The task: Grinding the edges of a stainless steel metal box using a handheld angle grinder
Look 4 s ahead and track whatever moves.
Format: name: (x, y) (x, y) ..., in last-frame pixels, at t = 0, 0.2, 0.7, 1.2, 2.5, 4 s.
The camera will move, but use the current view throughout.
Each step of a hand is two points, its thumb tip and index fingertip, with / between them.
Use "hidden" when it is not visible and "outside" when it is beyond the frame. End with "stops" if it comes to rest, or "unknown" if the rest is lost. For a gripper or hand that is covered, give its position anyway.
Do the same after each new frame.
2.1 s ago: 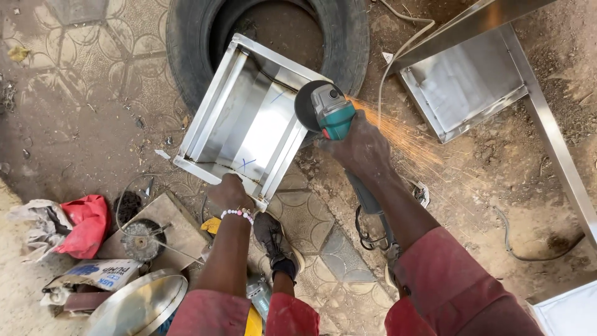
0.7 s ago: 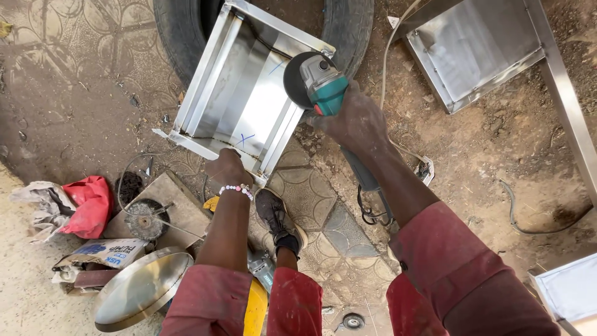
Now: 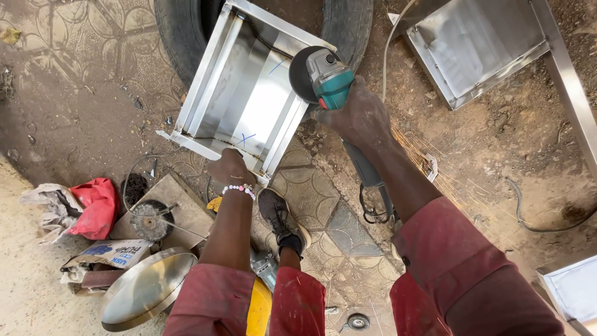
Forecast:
teal and grey angle grinder: (340, 107) (340, 108) (346, 104) (345, 107) (368, 56) (354, 127)
left hand: (240, 156)/(225, 160) (234, 154)/(217, 159) (238, 155)/(215, 161) (245, 157)/(221, 162) (233, 151)/(226, 145) (244, 162)/(228, 168)
right hand: (322, 112)/(352, 83) (320, 116)/(349, 84) (323, 112)/(353, 83) (320, 117)/(349, 90) (355, 72)/(377, 36) (329, 136)/(357, 109)

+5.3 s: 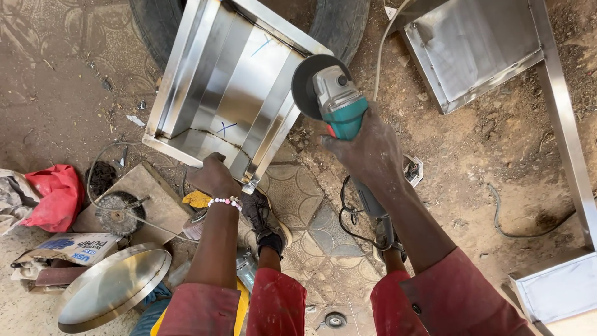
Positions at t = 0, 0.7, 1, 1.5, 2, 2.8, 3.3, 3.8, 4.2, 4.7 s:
teal and grey angle grinder: (353, 131) (344, 135) (348, 131) (351, 133) (357, 156) (342, 132) (347, 123) (348, 130) (346, 127) (360, 126)
right hand: (325, 141)/(357, 112) (321, 143)/(347, 113) (320, 140)/(351, 111) (321, 141)/(350, 112) (324, 167)/(358, 135) (313, 144)/(347, 109) (319, 131)/(353, 101) (319, 140)/(350, 109) (313, 140)/(338, 107) (330, 141)/(360, 110)

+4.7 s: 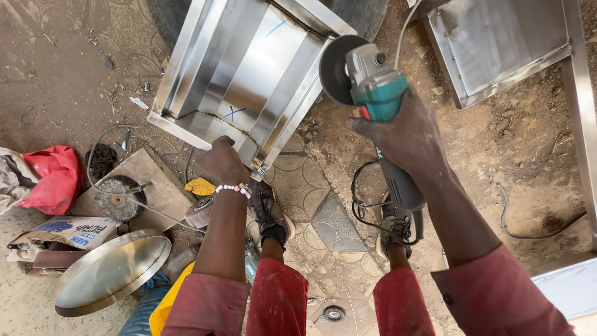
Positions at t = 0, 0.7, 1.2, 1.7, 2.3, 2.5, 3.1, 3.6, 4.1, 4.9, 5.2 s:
stainless steel box: (250, 72) (254, 75) (251, 73) (249, 73) (249, 72) (247, 71) (247, 72) (251, 72) (243, 75) (251, 88) (251, 94)
teal and grey angle grinder: (382, 116) (369, 123) (373, 122) (364, 126) (356, 135) (357, 129) (370, 122) (409, 110) (396, 118) (391, 28) (403, 15)
left hand: (237, 137)/(219, 142) (236, 141)/(215, 140) (234, 139)/(213, 140) (233, 139)/(215, 142) (233, 139)/(215, 142) (235, 140)/(216, 142) (234, 140)/(214, 143) (225, 139)/(214, 136) (201, 128)/(180, 131) (205, 137)/(197, 138) (205, 139)/(193, 146)
right hand: (350, 129)/(382, 99) (335, 135)/(368, 105) (343, 121)/(380, 103) (341, 106)/(350, 112) (356, 104)/(344, 120) (358, 99)/(345, 117) (357, 93)/(356, 104) (385, 93)/(390, 90) (372, 107)/(378, 103) (350, 19)/(362, 19) (356, 19)/(361, 12)

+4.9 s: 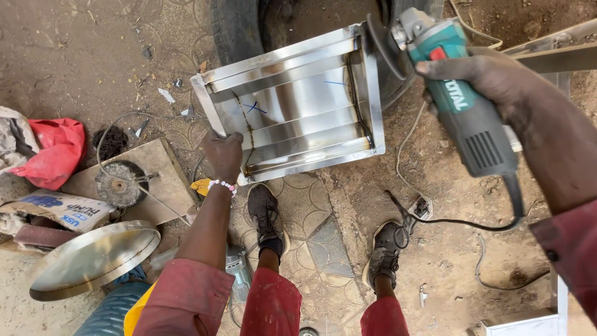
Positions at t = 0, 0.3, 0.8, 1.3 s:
teal and grey angle grinder: (452, 90) (470, 84) (495, 79) (464, 121)
left hand: (239, 139)/(233, 139) (239, 141)/(229, 146) (242, 144)/(231, 154) (241, 144)/(229, 152)
right hand: (422, 75)/(425, 75) (431, 77)/(431, 71) (438, 84)/(455, 67) (434, 112)/(439, 105)

